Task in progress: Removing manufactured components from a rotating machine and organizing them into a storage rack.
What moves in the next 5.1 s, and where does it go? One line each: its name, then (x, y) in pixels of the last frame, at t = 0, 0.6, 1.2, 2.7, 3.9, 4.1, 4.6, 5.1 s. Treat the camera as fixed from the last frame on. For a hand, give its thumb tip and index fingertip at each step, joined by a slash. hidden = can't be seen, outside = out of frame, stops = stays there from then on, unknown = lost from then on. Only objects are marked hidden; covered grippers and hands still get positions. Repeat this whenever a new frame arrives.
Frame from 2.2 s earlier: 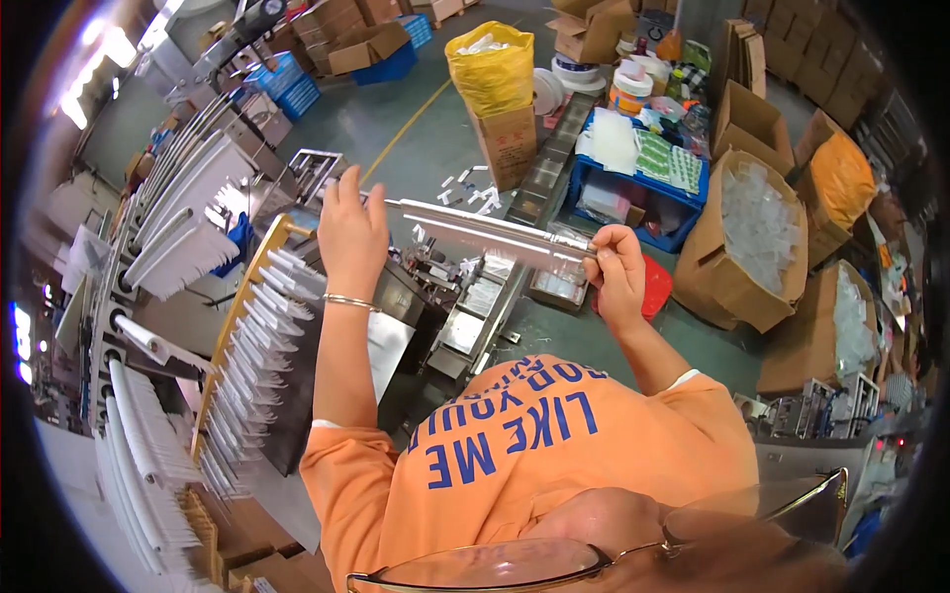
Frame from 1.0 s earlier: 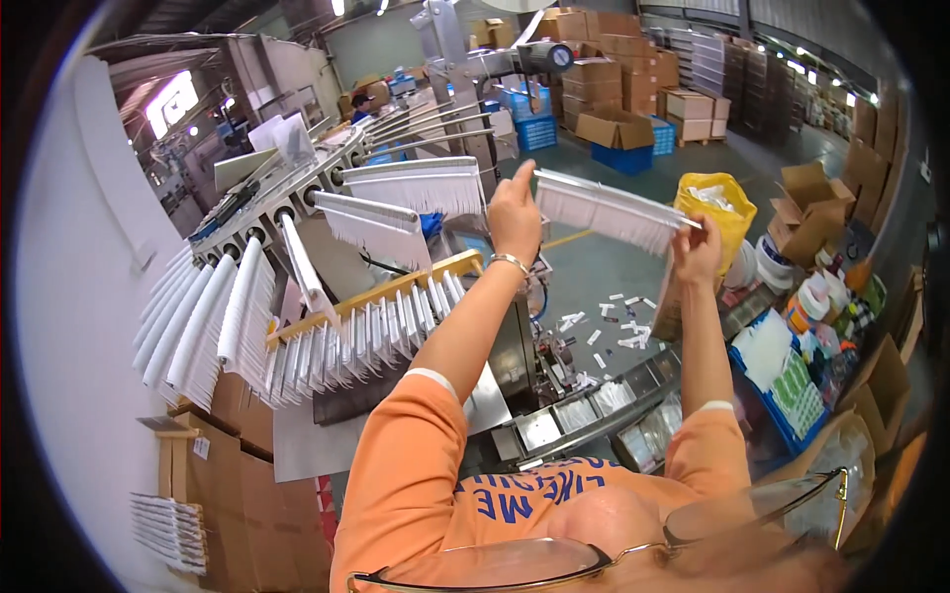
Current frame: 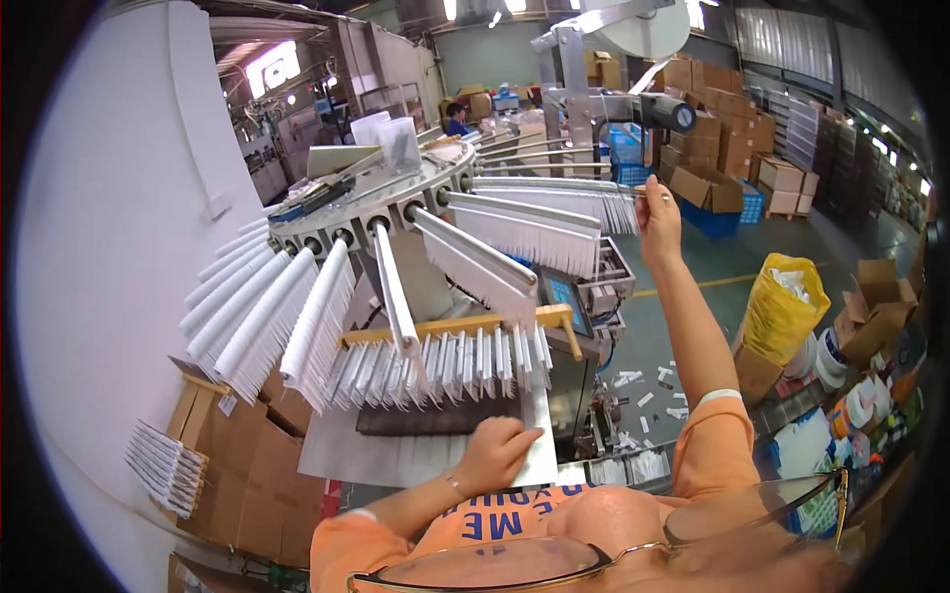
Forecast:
thin metal transfer rod: (572, 188) (559, 187) (700, 227) (288, 443) (288, 453) (283, 451) (292, 436) (299, 459)
row of white tags: (561, 205) (540, 198) (538, 196) hidden hidden hidden hidden hidden
row of white tags: hidden hidden hidden (346, 362) (285, 468) (282, 456) (315, 405) (297, 460)
left hand: (528, 447)/(541, 434) (490, 453)/(492, 447) (490, 451)/(493, 446) (334, 365)/(343, 363) (343, 364)/(352, 358) (352, 361)/(355, 359) (336, 382)/(346, 378) (354, 384)/(350, 356)
right hand: (654, 178)/(639, 191) (644, 178)/(632, 201) (787, 247)/(772, 264) (265, 521)/(274, 512) (263, 533)/(270, 522) (265, 518)/(273, 510) (294, 488)/(284, 474) (291, 519)/(289, 507)

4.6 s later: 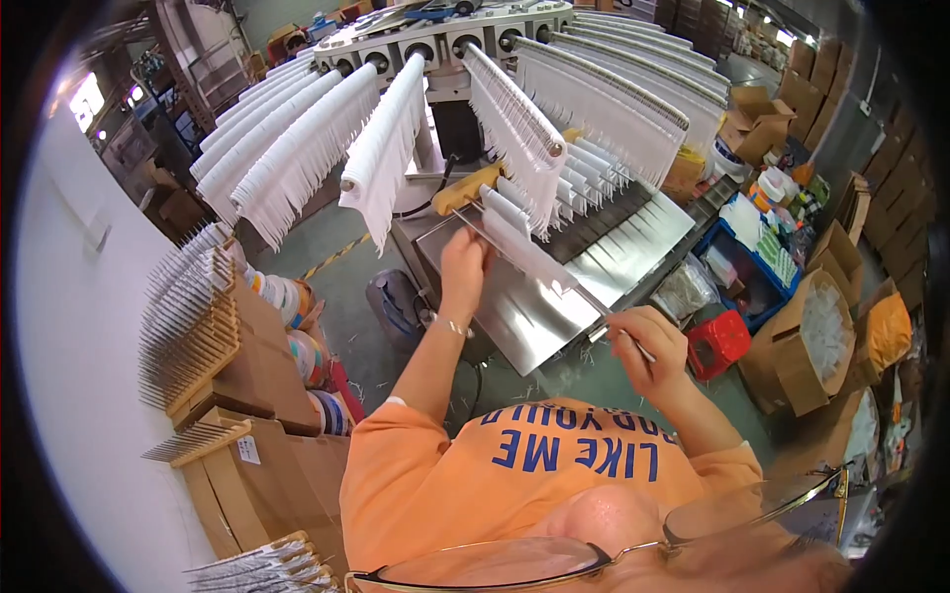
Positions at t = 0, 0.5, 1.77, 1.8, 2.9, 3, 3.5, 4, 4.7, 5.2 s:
thin metal transfer rod: (572, 286) (611, 296) (608, 285) (618, 288) (792, 225) (793, 221) (778, 236) (760, 206) (742, 155) (717, 122)
row of white tags: (527, 255) (608, 302) (608, 296) (617, 298) (790, 219) (792, 218) (771, 235) (766, 217) (740, 162) (711, 133)
left hand: (486, 241)/(496, 229) (492, 241)/(480, 206) (526, 267)/(524, 238) (530, 270)/(530, 243) (794, 287)/(796, 291) (798, 293)/(798, 296) (805, 275)/(808, 270) (762, 200)/(763, 196) (695, 130)/(697, 127) (680, 109)/(681, 107)
right hand: (633, 335)/(620, 326) (678, 353)/(663, 346) (714, 348)/(703, 339) (723, 347)/(715, 337) (789, 303)/(793, 298) (801, 300)/(802, 295) (802, 287)/(804, 284) (794, 248)/(796, 244) (780, 171)/(781, 168) (746, 125)/(744, 121)

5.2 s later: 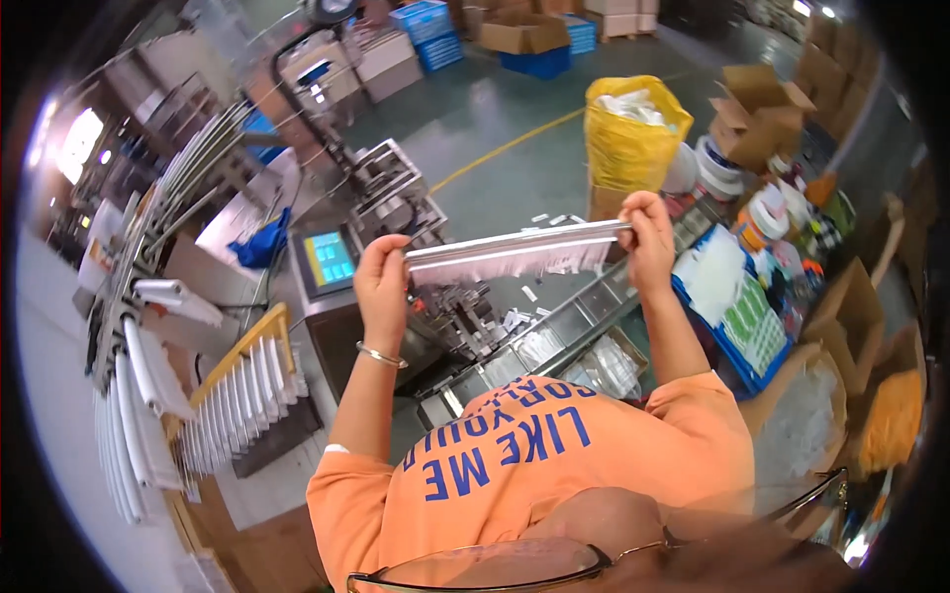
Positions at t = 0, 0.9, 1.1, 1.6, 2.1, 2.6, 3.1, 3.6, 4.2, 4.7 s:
thin metal transfer rod: (517, 242) (316, 149) (274, 158) (212, 205) (218, 199) (318, 132) (410, 399) (299, 496) (215, 530) (219, 541)
row of white tags: (512, 259) (323, 168) (278, 181) (212, 224) (208, 222) (208, 225) (208, 225) (208, 225) hidden hidden
row of white tags: hidden hidden hidden hidden hidden hidden hidden hidden (224, 423) (212, 457)
left hand: (401, 250)/(408, 242) (216, 208)/(209, 187) (256, 237)/(227, 211) (327, 459)/(323, 448) (333, 467)/(331, 462) (324, 467)/(322, 461) (377, 442)/(367, 418) (286, 494)/(292, 463) (215, 430)/(214, 417) (222, 485)/(215, 472)
right hand: (635, 210)/(629, 204) (453, 90)/(422, 98) (355, 106)/(333, 114) (281, 126)/(268, 159) (276, 125)/(278, 156) (421, 70)/(403, 105) (493, 320)/(479, 351) (330, 539)/(315, 536) (247, 584)/(238, 576) (243, 577)/(231, 572)

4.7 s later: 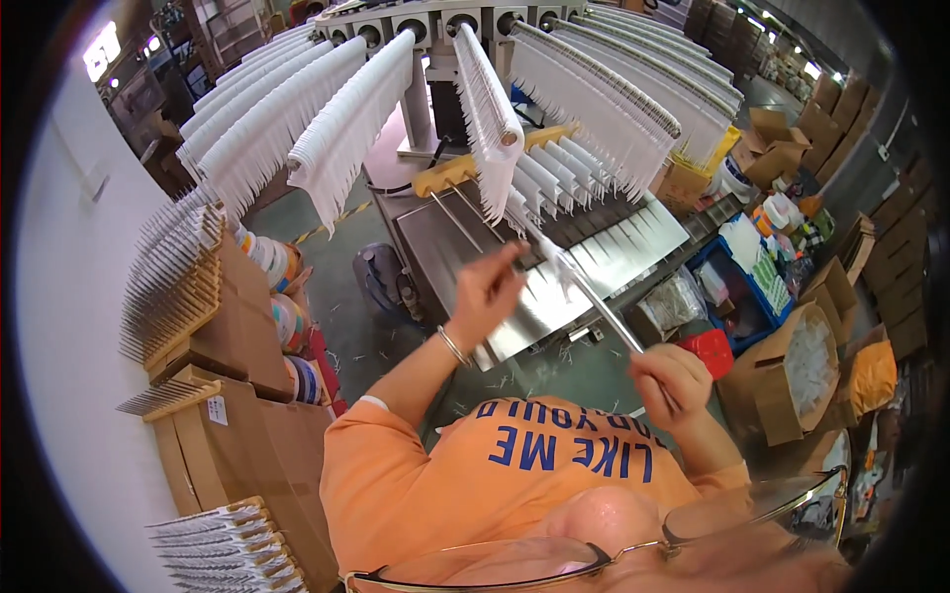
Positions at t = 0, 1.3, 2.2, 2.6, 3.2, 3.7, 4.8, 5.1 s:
thin metal transfer rod: (601, 307) (617, 273) (687, 327) (757, 258) (774, 254) (776, 226) (729, 136) (716, 125)
row of white tags: (520, 216) (585, 255) (691, 330) (763, 263) (781, 262) (785, 229) (740, 132) (728, 122)
left hand: (515, 266)/(515, 241) (508, 186)/(512, 180) (610, 308)/(594, 326) (710, 301)/(711, 320) (780, 271)/(784, 264) (763, 195)/(763, 192) (706, 121)/(704, 116) (685, 109)/(685, 109)
right hand: (643, 369)/(640, 355) (667, 328)/(654, 316) (766, 322)/(762, 314) (778, 315)/(776, 318) (804, 303)/(805, 298) (805, 262)/(806, 261) (752, 143)/(753, 144) (744, 131)/(745, 132)

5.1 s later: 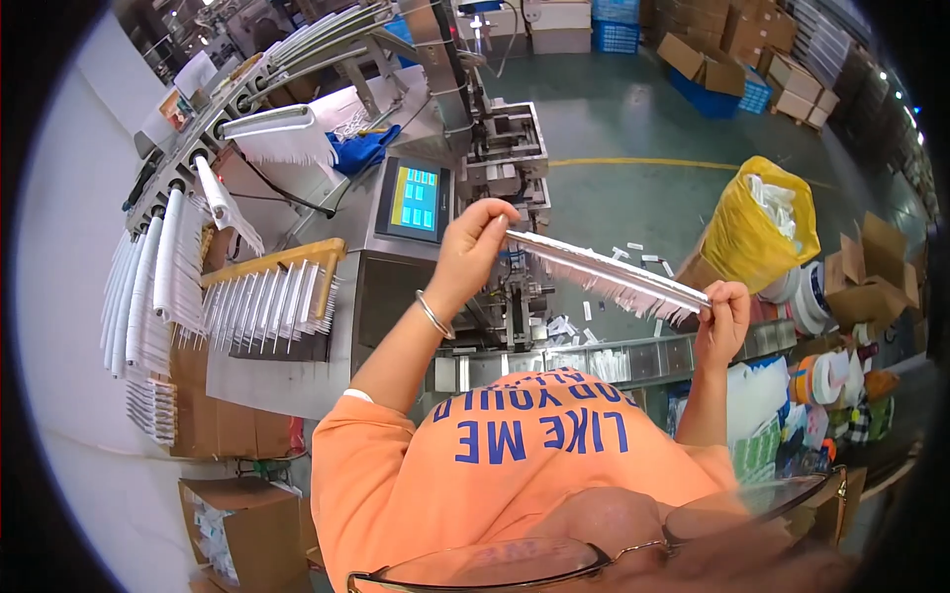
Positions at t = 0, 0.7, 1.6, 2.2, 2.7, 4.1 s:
thin metal transfer rod: (609, 270) (496, 61) (329, 72) (374, 56) (596, 174) (199, 407)
row of white tags: (606, 282) (485, 77) (298, 96) (283, 98) (281, 101) hidden
left hand: (509, 225)/(518, 223) (377, 77)/(378, 55) (346, 383)/(345, 371) (348, 381)/(351, 377) (362, 391)/(364, 384) (223, 303)/(237, 295)
right hand: (721, 293)/(722, 297) (638, 72)/(616, 74) (434, 20)/(413, 47) (480, 11)/(457, 39) (714, 187)/(686, 207) (200, 479)/(198, 468)

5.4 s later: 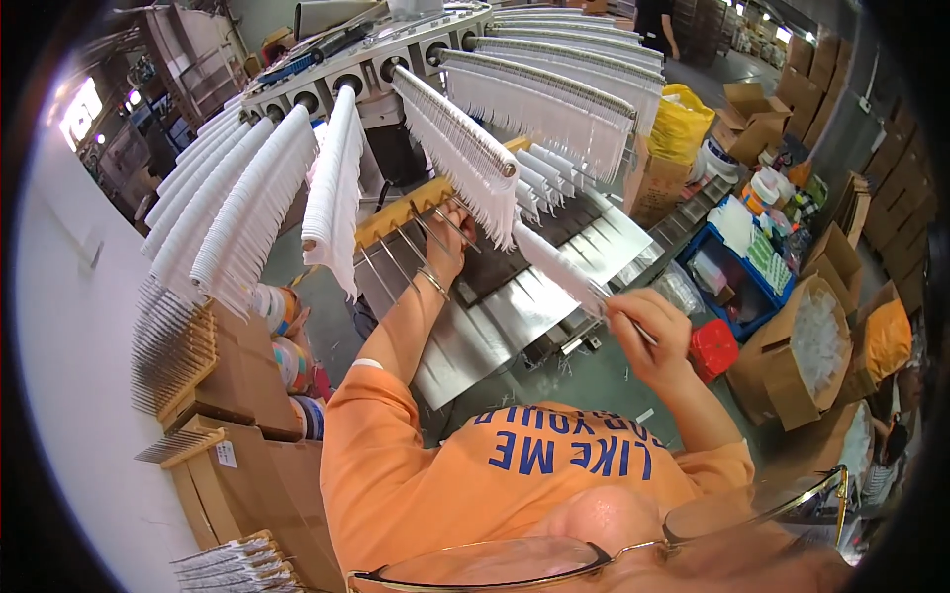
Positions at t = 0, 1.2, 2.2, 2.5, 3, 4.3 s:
thin metal transfer rod: (583, 277) (566, 258) (605, 281) (565, 247) (649, 298) (740, 158)
row of white tags: (557, 267) (525, 244) (602, 285) (563, 254) (644, 308) (740, 161)
left hand: (459, 207)/(460, 211) (464, 198)/(468, 186) (499, 246)/(498, 231) (501, 241)/(496, 204) (556, 285)/(577, 239) (746, 219)/(746, 221)
right hand: (622, 313)/(616, 302) (602, 302)/(599, 287) (694, 350)/(674, 341) (659, 314)/(637, 304) (725, 351)/(726, 344) (743, 226)/(747, 224)

